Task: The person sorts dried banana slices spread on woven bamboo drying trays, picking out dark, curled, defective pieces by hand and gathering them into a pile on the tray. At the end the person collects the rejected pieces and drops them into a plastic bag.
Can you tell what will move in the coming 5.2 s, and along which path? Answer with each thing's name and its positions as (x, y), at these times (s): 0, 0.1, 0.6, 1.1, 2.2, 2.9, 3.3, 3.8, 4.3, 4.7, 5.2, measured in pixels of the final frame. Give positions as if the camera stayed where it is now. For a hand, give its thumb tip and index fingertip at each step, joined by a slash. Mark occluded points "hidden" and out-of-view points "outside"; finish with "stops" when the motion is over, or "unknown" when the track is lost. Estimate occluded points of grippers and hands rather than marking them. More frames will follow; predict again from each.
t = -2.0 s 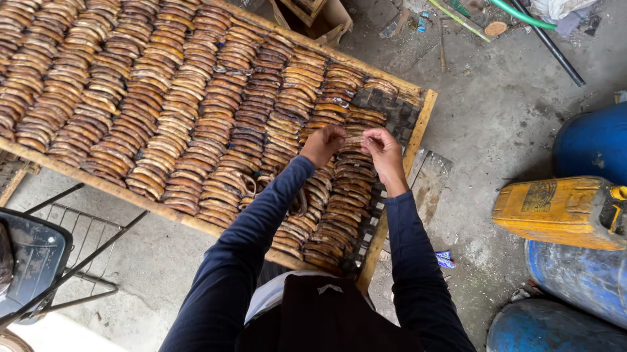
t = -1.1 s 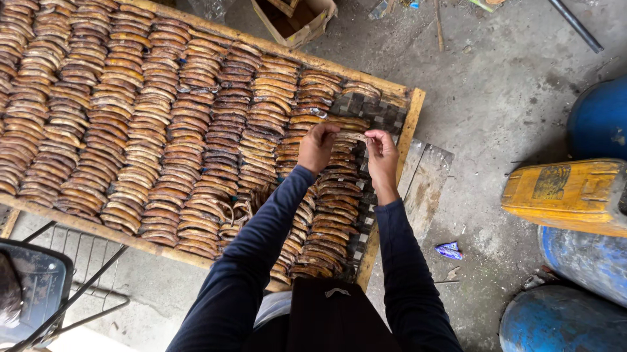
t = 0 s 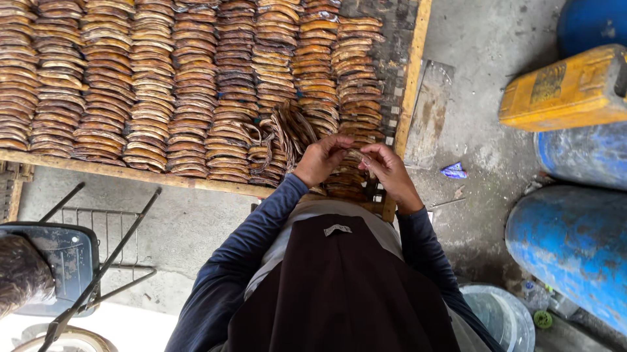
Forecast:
pale curved banana slice: (356, 154) (355, 162) (368, 158) hidden (374, 171) stops
left hand: (344, 152)/(349, 140) (343, 158)/(347, 145) (277, 134)/(277, 128) (289, 148)/(278, 130) (267, 149)/(264, 145) (275, 150)/(265, 144) (254, 154)/(245, 148) (253, 156)/(251, 150) (278, 145)/(282, 132) (262, 141)/(280, 138) (261, 140)/(284, 140)
right hand: (365, 160)/(362, 153) (362, 166)/(360, 160) (375, 166)/(380, 161) (337, 160)/(341, 152) (276, 153)/(276, 145) (294, 138)/(291, 137) (295, 123)/(292, 121) (269, 130)/(271, 120) (270, 125)/(273, 122) (275, 130)/(269, 113) (288, 121)/(288, 120)

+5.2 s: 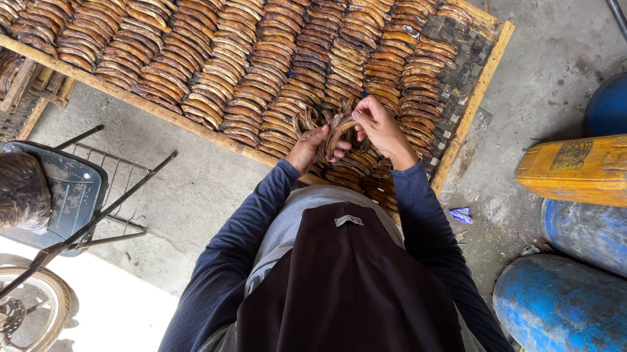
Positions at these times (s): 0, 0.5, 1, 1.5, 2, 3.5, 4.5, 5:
tan dried banana slice: (340, 128) (339, 127) (365, 118) (422, 32) (437, 34) (436, 51) stops
golden orange banana slice: hidden hidden hidden hidden hidden hidden (376, 109) (361, 100)
left hand: (324, 125)/(342, 132) (329, 134)/(332, 131) (318, 136)/(322, 133) (295, 161)/(296, 156) (294, 166)/(296, 161) (295, 152)/(298, 146) (318, 140)/(316, 131) (311, 100)/(312, 105)
right hand: (354, 114)/(355, 113) (349, 127)/(347, 117) (381, 107)/(382, 103) (442, 15)/(445, 8) (456, 31)/(459, 26) (342, 123)/(347, 118) (392, 91)/(388, 89) (383, 80)/(379, 77)

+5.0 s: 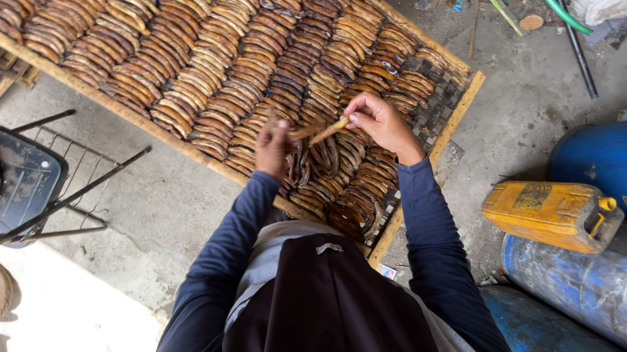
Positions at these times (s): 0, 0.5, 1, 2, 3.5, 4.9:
golden orange banana slice: (329, 131) (404, 58) (423, 69) stops
orange-brown banana slice: (305, 132) (244, 173) (247, 172) (286, 153) (415, 56) (428, 65)
slender brown banana slice: hidden (212, 166) (217, 166) (257, 141) (240, 159) (266, 154)
left hand: (283, 123)/(284, 127) (222, 168)/(225, 170) (227, 168)/(230, 169) (264, 146)/(270, 144) (250, 166)/(251, 162) (258, 153)/(276, 153)
right hand: (352, 115)/(348, 112) (420, 51)/(423, 44) (439, 65)/(439, 61) (426, 68)/(426, 53) (424, 50)/(431, 44) (337, 144)/(342, 136)

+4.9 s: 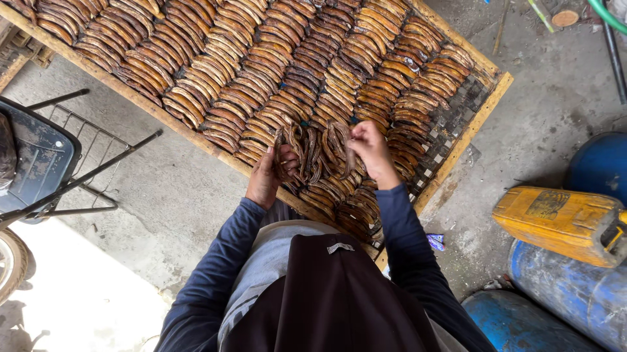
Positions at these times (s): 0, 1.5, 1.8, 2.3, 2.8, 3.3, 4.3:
slender brown banana slice: (277, 150) (473, 79) (466, 84) stops
curved brown banana slice: hidden (278, 142) (279, 142) (337, 169) (469, 60) (477, 81) (473, 86)
left hand: (269, 148)/(288, 148) (273, 154)/(284, 152) (276, 153)/(289, 151) (324, 146)/(351, 164) (300, 161)/(310, 159) (279, 168)/(287, 164) (282, 161)/(290, 159)
right hand: (350, 143)/(356, 135) (467, 84)/(478, 81) (474, 93)/(478, 87) (353, 158)/(348, 146) (483, 76)/(491, 74) (470, 88)/(479, 91) (346, 153)/(357, 145)

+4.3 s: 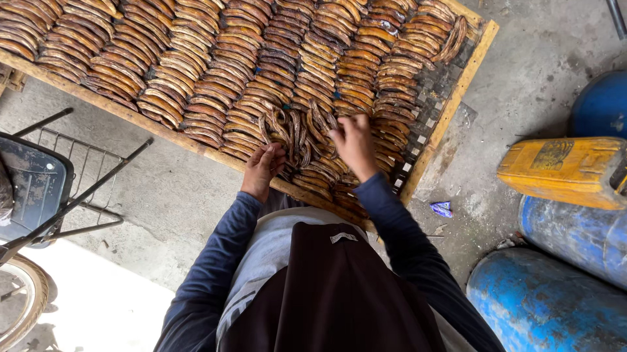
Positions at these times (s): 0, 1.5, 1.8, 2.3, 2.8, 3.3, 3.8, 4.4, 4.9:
brown dried banana slice: hidden hidden hidden hidden hidden (312, 128) (331, 135) (388, 131) (446, 80)
small bunch of dark curled banana slices: hidden hidden hidden (292, 143) (264, 143) (269, 152) (265, 149) (259, 158) (265, 176)
left hand: (270, 149)/(278, 146) (257, 160)/(266, 155) (267, 153)/(274, 148) (297, 139)/(297, 133) (257, 132)/(262, 140) (267, 139)/(271, 143) (264, 140)/(267, 141) (258, 147)/(262, 146) (260, 170)/(264, 166)
right hand: (334, 131)/(344, 121) (321, 138)/(319, 135) (333, 128)/(334, 129) (313, 152)/(312, 145) (307, 155)/(319, 146) (316, 146)/(321, 137) (339, 144)/(341, 138) (393, 135)/(401, 121) (456, 62)/(461, 58)

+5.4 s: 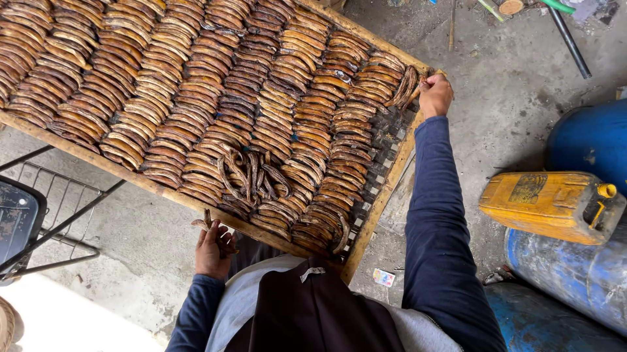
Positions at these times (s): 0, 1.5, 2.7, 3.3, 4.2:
small bunch of dark curled banana slices: (216, 233) (216, 222) (211, 215) (210, 218) (208, 210)
left hand: (215, 226)/(217, 222) (216, 214)/(219, 212) (206, 207)/(213, 203) (208, 212)/(214, 208) (204, 201)/(207, 199)
right hand: (420, 75)/(427, 75) (396, 112)/(397, 110) (407, 97)/(411, 94) (410, 114)/(409, 102) (261, 166)/(267, 150)

